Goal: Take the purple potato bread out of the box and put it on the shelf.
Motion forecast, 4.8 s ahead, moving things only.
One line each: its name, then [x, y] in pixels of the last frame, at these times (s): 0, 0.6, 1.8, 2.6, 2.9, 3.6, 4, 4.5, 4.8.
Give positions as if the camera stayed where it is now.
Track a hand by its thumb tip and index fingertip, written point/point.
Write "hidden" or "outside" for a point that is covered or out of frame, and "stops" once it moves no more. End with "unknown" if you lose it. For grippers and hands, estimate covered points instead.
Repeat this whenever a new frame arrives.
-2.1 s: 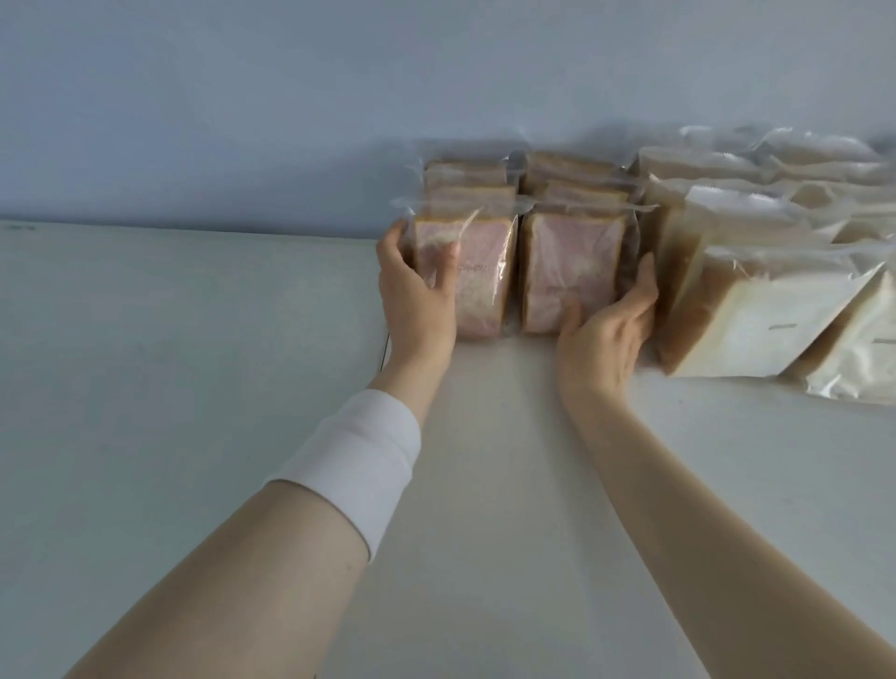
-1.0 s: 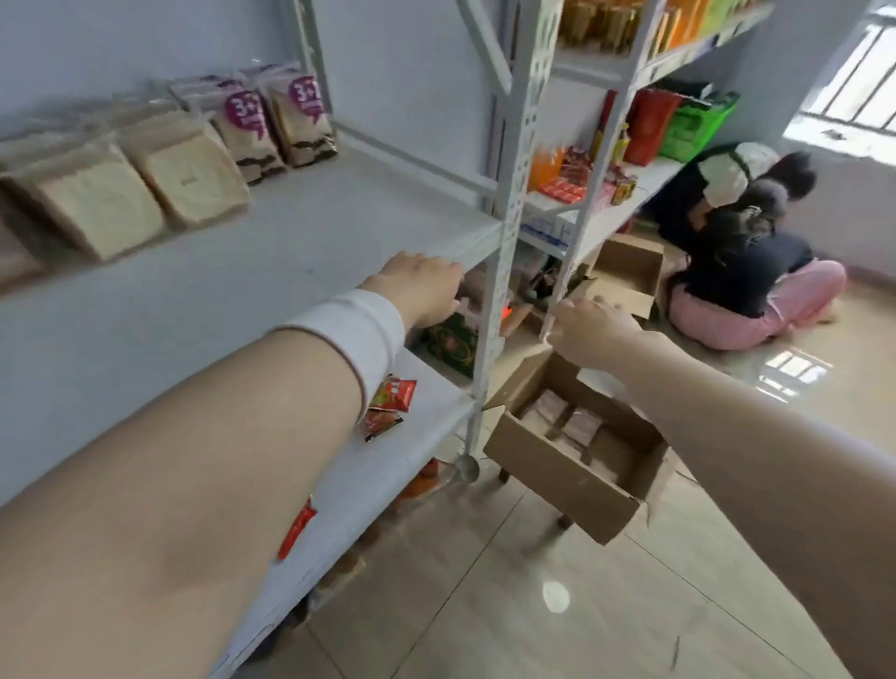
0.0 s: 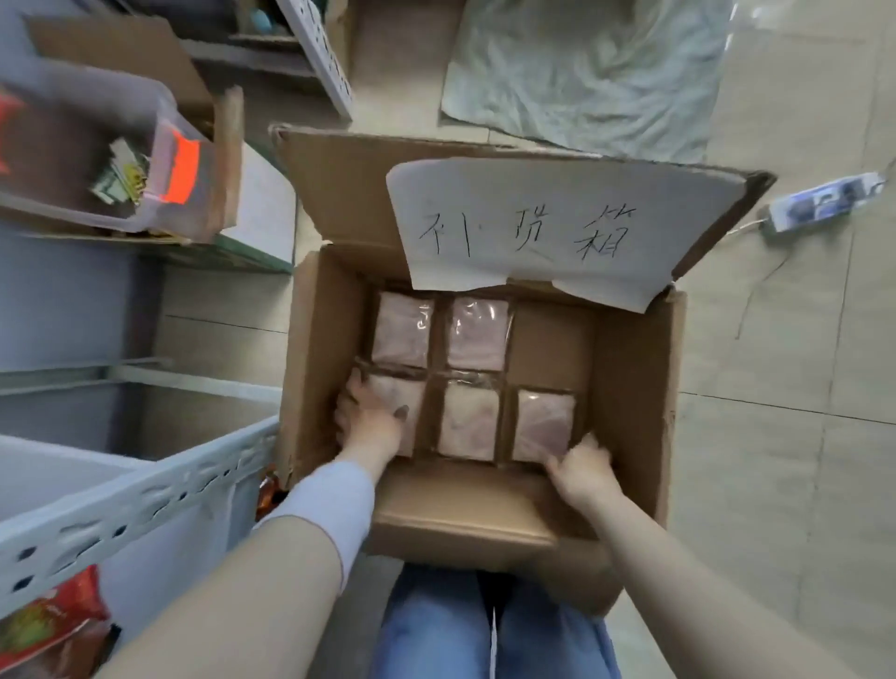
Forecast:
left hand: [403, 410]/[351, 374] [424, 405]/[354, 367] unknown
right hand: [546, 446]/[594, 435] [532, 431]/[564, 439] unknown

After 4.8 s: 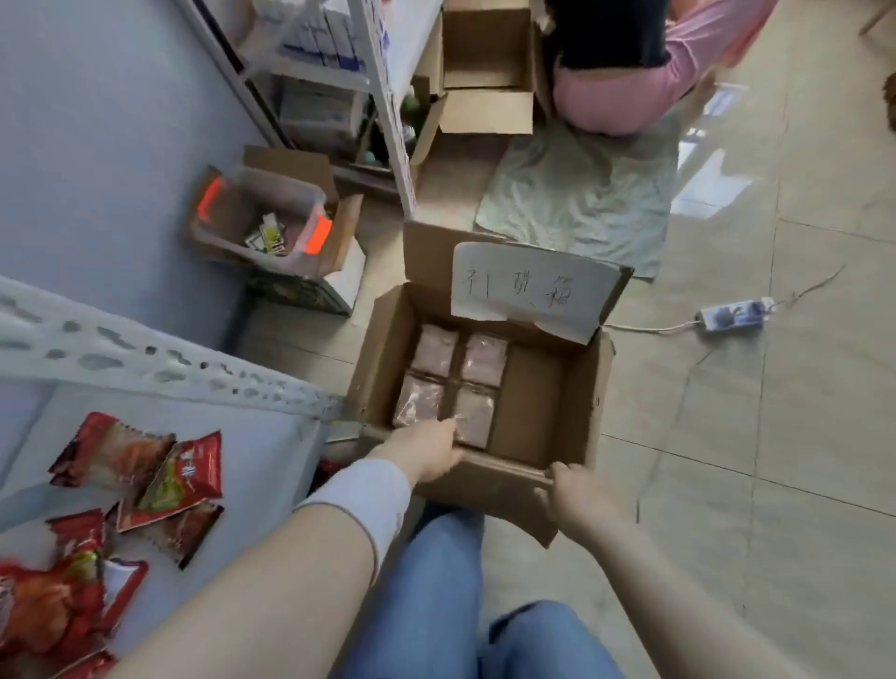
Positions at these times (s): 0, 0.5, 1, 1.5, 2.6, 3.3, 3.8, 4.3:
purple swirl bread packet: [484, 360] [487, 356] [489, 361] [465, 356] hidden hidden hidden hidden
purple swirl bread packet: [472, 417] [476, 415] [472, 419] [510, 414] hidden hidden hidden hidden
left hand: [464, 446]/[457, 429] [481, 361]/[460, 346] [488, 353]/[473, 347] [464, 349]/[455, 348] unknown
right hand: [536, 479]/[550, 471] [473, 416]/[498, 421] [461, 424]/[488, 433] [509, 424]/[525, 429] unknown

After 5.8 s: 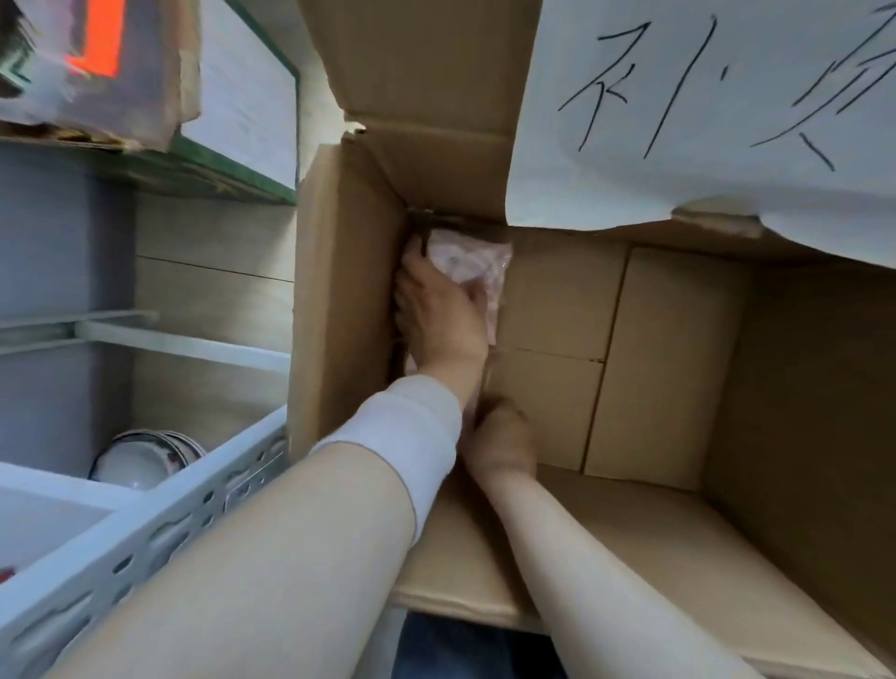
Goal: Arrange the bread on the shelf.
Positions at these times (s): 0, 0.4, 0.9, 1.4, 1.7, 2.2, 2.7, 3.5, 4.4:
purple swirl bread packet: [466, 280] [479, 288] [414, 524] hidden hidden hidden hidden hidden hidden
purple swirl bread packet: [469, 409] [485, 421] [755, 568] hidden hidden hidden hidden hidden hidden
left hand: [483, 280]/[412, 238] [488, 271]/[436, 253] outside/[244, 573] unknown
right hand: [447, 412]/[476, 408] [504, 449]/[524, 459] outside/[834, 600] unknown

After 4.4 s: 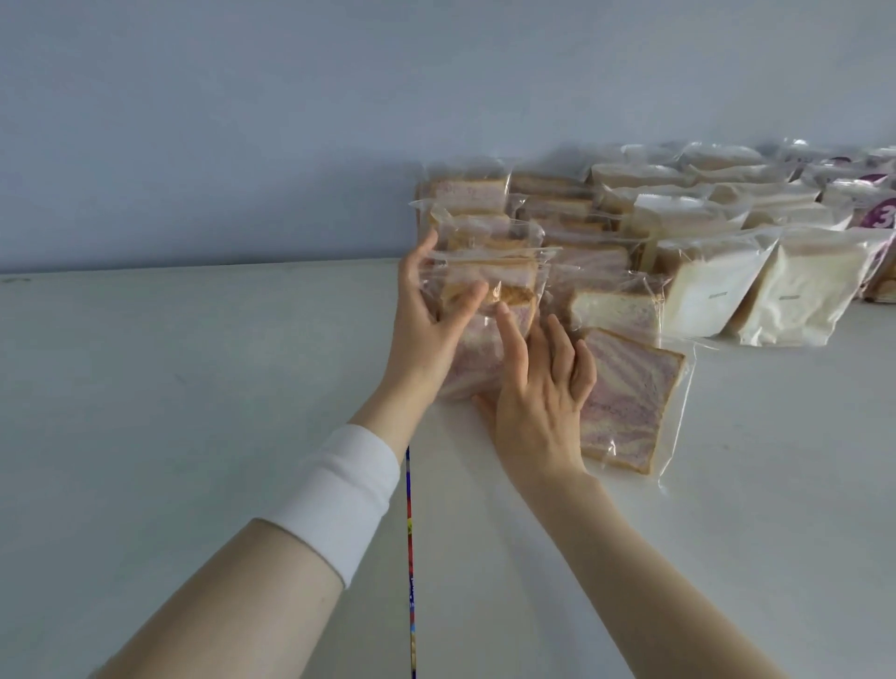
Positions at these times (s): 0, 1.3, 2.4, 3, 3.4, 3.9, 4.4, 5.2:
purple swirl bread packet: [480, 347] [491, 346] [500, 327] [498, 331] [498, 331] [498, 331] [498, 331] [489, 337]
purple swirl bread packet: [630, 400] [591, 340] [590, 325] [599, 348] stops
left hand: [478, 281]/[438, 241] [493, 303]/[376, 280] [518, 330]/[455, 283] [418, 209]/[379, 181] [464, 167]/[464, 134] [462, 191]/[467, 181] [467, 179]/[466, 163] [479, 317]/[490, 247]
right hand: [486, 382]/[504, 295] [589, 373]/[631, 312] [565, 371]/[636, 289] [609, 339]/[673, 260] [491, 307]/[489, 204] [485, 310]/[476, 222] [484, 313]/[477, 224] [502, 364]/[528, 347]

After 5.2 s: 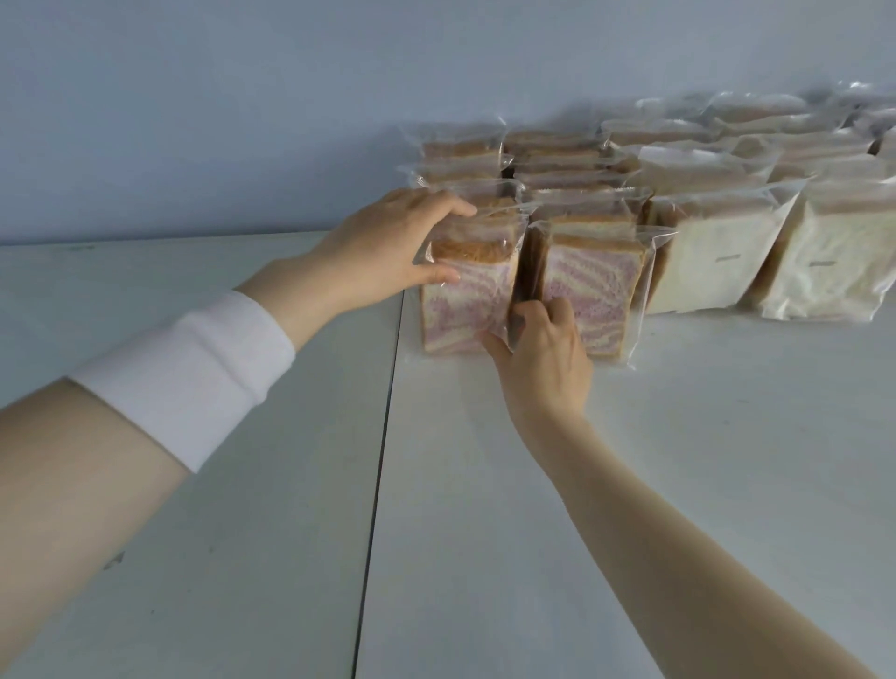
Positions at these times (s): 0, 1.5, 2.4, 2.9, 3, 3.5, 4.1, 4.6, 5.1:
purple swirl bread packet: [469, 297] [444, 254] [444, 254] hidden hidden hidden hidden hidden hidden
white bread packet: [717, 252] [721, 253] [694, 250] [698, 280] stops
white bread packet: [833, 255] [833, 255] [833, 255] [818, 253] [817, 249] [822, 246] [861, 260] stops
purple 3+2 bread packet: outside outside outside outside outside outside outside [889, 207] outside
left hand: [457, 275]/[471, 205] [722, 248]/[728, 156] [691, 247]/[700, 174] [821, 244]/[834, 163] [819, 242]/[835, 167] [818, 239]/[830, 173] outside outside outside
right hand: [486, 327]/[517, 312] [738, 305]/[778, 276] [718, 291]/[740, 257] [807, 305]/[842, 268] [803, 295]/[837, 262] [803, 291]/[829, 270] outside [890, 249]/outside outside

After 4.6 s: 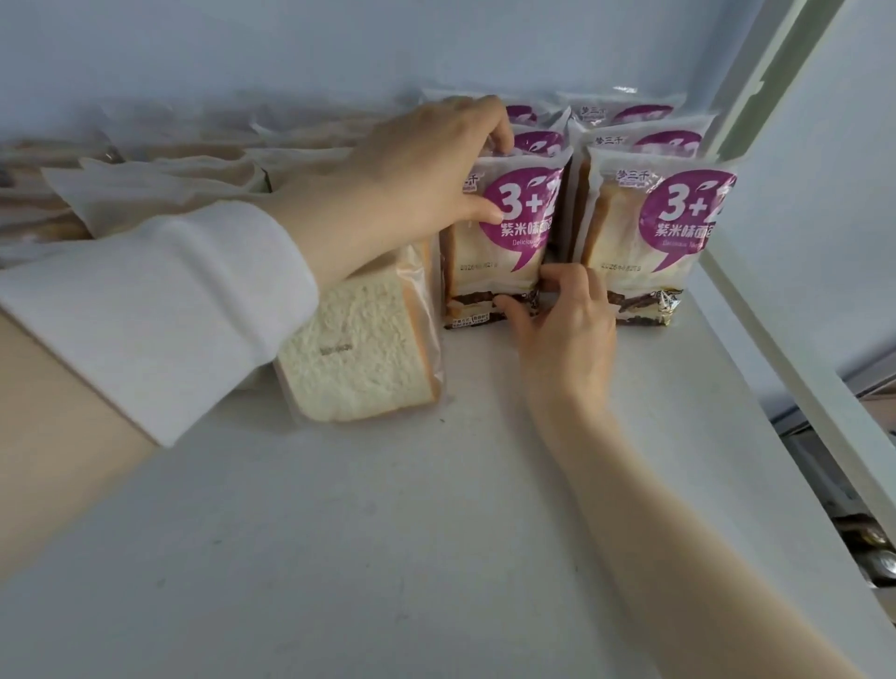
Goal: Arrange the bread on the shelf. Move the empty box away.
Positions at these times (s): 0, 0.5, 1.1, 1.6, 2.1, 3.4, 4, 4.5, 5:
white bread packet: [357, 340] [357, 340] [351, 335] [346, 314] [362, 341] stops
purple 3+2 bread packet: [648, 238] [648, 238] [648, 238] [648, 238] [642, 246] [605, 243] [591, 239] [613, 227] [613, 227]
left hand: [507, 208]/[504, 135] [520, 186]/[513, 111] [344, 288]/[366, 241] [326, 283]/[347, 219] [655, 240]/[682, 107] [634, 228]/[636, 125] [623, 244]/[636, 125] [584, 332]/[625, 225] outside/[246, 570]
right hand: [506, 294]/[542, 271] [506, 299]/[550, 261] [382, 396]/[432, 363] [378, 367]/[424, 329] [627, 323]/[712, 262] [595, 292]/[639, 198] [596, 300]/[622, 252] [629, 388]/[691, 319] outside/[538, 652]

